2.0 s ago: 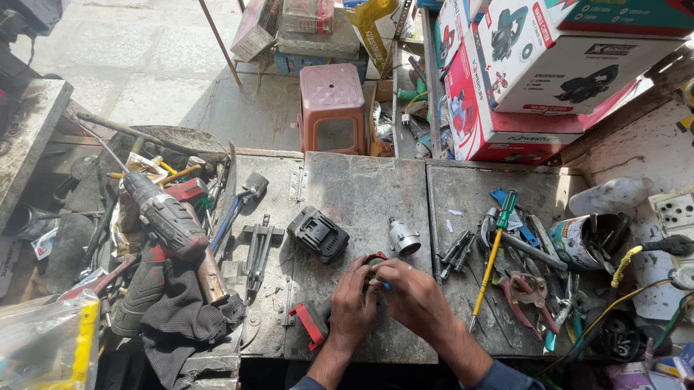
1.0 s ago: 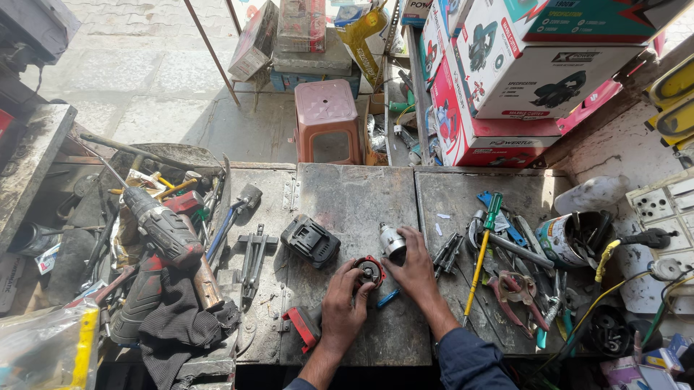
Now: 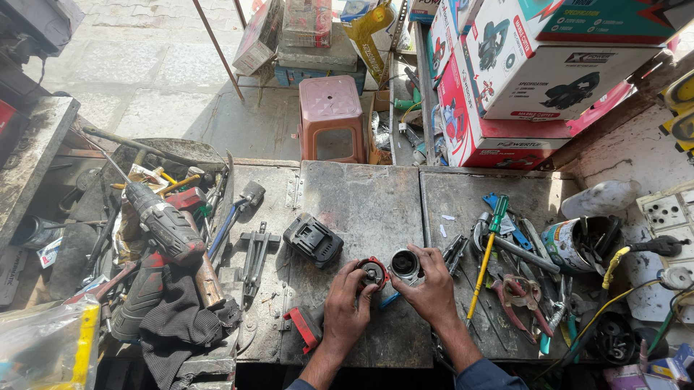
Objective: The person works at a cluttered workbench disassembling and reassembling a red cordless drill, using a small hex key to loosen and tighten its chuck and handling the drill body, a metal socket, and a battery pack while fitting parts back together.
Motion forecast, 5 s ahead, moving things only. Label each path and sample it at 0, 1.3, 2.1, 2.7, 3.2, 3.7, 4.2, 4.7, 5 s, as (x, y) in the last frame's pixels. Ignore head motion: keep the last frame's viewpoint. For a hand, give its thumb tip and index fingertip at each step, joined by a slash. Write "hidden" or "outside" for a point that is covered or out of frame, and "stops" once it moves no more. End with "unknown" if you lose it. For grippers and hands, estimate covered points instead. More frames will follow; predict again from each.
red and black cordless drill body: (370, 275) (352, 289) stops
silver metal gear housing: (406, 265) (364, 240) (339, 229) (329, 277) (337, 315) (346, 339) (364, 338) (373, 353) (392, 350)
small dark metal pin: hidden hidden hidden hidden (370, 269) (378, 262) (386, 256) (379, 249) (379, 249)
left hand: (373, 286)/(363, 271) (363, 244)/(370, 229) (336, 232)/(329, 214) (311, 270)/(328, 255) (315, 305)/(326, 292) (323, 329)/(343, 320) (343, 322)/(368, 315) (348, 333)/(374, 327) (365, 328)/(381, 323)
right hand: (393, 277)/(410, 245) (385, 248)/(380, 229) (381, 250)/(377, 239) (388, 256)/(385, 247) (391, 264)/(386, 254) (379, 283)/(381, 278) (388, 262)/(390, 255) (411, 309)/(410, 299) (387, 361)/(394, 316)

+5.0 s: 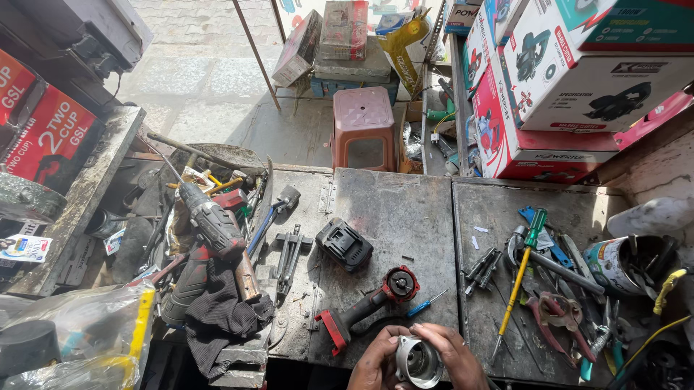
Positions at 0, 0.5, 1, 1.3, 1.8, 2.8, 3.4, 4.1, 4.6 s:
red and black cordless drill body: (374, 300) (374, 300) (374, 300) (374, 300) (374, 300) (374, 300) (374, 300) (374, 300) (397, 284)
silver metal gear housing: (419, 362) (409, 357) (412, 356) (405, 352) (411, 356) (397, 347) (380, 288) (393, 232) (387, 233)
short steel anvil shaft: hidden hidden hidden hidden hidden (450, 318) (428, 265) stops
left hand: (392, 337)/(408, 334) (384, 323)/(407, 328) (388, 322)/(408, 327) (383, 322)/(403, 326) (395, 328)/(406, 326) (374, 317)/(405, 323) (403, 309)/(383, 270) (407, 245)/(389, 210) (393, 288)/(382, 258)
right hand: (413, 373)/(421, 327) (398, 386)/(409, 329) (401, 383)/(415, 328) (410, 372)/(413, 345) (417, 369)/(421, 348) (465, 331)/(465, 315) (428, 278)/(437, 270) (421, 277)/(417, 265) (415, 287)/(412, 272)

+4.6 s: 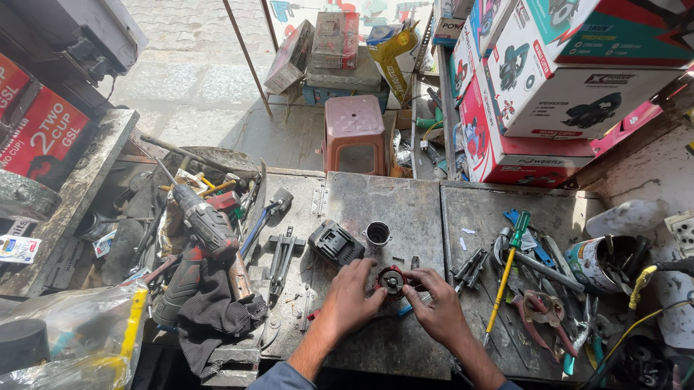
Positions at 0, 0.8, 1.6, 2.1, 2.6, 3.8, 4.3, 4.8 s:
red and black cordless drill body: (388, 283) (386, 289) (375, 278) (375, 278) (381, 276) (374, 275) (373, 274) (375, 269)
left hand: (384, 290)/(373, 261) (380, 304)/(375, 286) (381, 311)/(378, 289) (381, 310)/(379, 288) (378, 308)/(376, 291) (383, 311)/(379, 293) (385, 307)/(379, 289) (382, 304)/(375, 289)

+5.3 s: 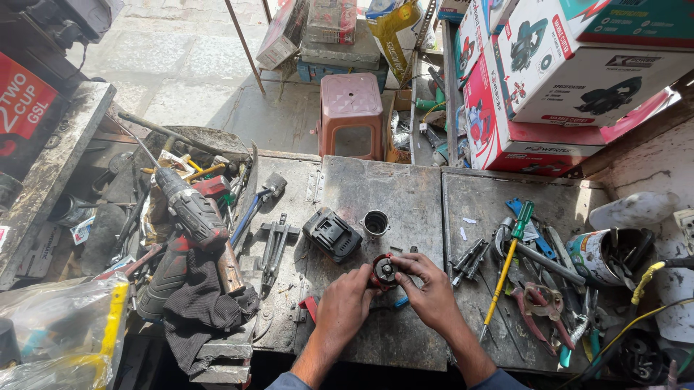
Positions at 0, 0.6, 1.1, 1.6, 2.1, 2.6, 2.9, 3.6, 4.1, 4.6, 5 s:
red and black cordless drill body: (383, 272) (389, 281) (387, 296) (386, 284) (377, 272) (383, 274) (386, 272) (392, 273) (390, 272) (393, 269) (395, 265)
left hand: (378, 291)/(370, 274) (384, 279)/(379, 264) (386, 287)/(383, 284) (383, 277)/(383, 276) (375, 258)/(383, 260) (378, 262)/(387, 254) (377, 262)/(379, 250) (381, 264)/(383, 253) (379, 262)/(383, 252) (384, 257)/(388, 247) (386, 251)/(391, 241)
right hand: (397, 276)/(393, 260) (400, 279)/(394, 267) (399, 292)/(394, 277) (396, 281)/(389, 267) (394, 265)/(389, 256) (397, 268)/(393, 260) (395, 276)/(394, 261) (401, 277)/(402, 258) (432, 260)/(431, 250) (407, 243)/(419, 232) (406, 262)/(403, 243)

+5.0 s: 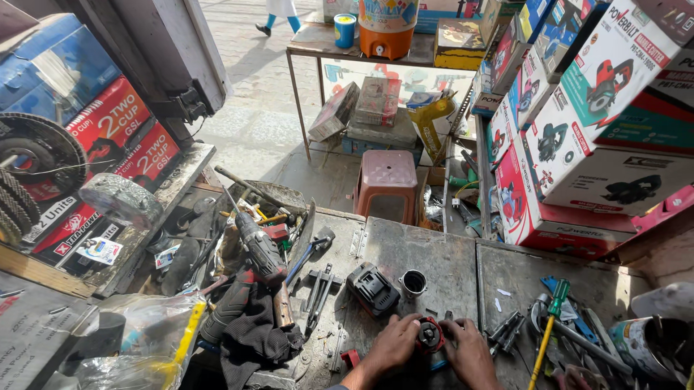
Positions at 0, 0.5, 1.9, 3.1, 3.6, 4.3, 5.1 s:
silver metal gear housing: (413, 284) (413, 284) (413, 284) (413, 284) (413, 284) (415, 284) (421, 315)
short steel anvil shaft: (449, 320) (465, 327) (449, 328) stops
left hand: (418, 319)/(422, 310) (414, 329)/(417, 320) (430, 371)/(411, 322) (383, 375)/(388, 333) (408, 381)/(393, 328) (394, 372)/(389, 352) (411, 345)/(394, 293)
right hand: (437, 334)/(435, 313) (464, 334)/(464, 321) (444, 340)/(450, 330) (431, 357)/(433, 358) (436, 357)/(433, 351) (402, 299)/(425, 270) (404, 337)/(424, 308)

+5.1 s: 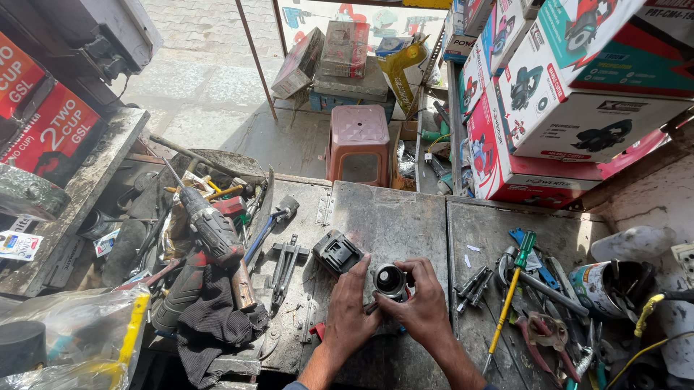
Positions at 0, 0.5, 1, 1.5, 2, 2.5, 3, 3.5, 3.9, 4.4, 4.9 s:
silver metal gear housing: (389, 282) (359, 276) (362, 274) (361, 279) (365, 279) (372, 279) stops
short steel anvil shaft: (421, 283) (421, 283) (420, 281) (420, 279) (419, 281) (431, 269) (392, 294) hidden hidden hidden hidden
left hand: (384, 303)/(365, 256) (375, 285)/(353, 254) (379, 284)/(357, 253) stops
right hand: (377, 296)/(396, 267) (431, 265)/(435, 254) (423, 275)/(422, 270) (418, 264)/(418, 258) (411, 290)/(418, 274) (436, 272)/(437, 266) (383, 294)/(384, 277) (378, 288)/(377, 272) (381, 286)/(379, 270) (379, 288)/(380, 273) (381, 293)/(376, 280)

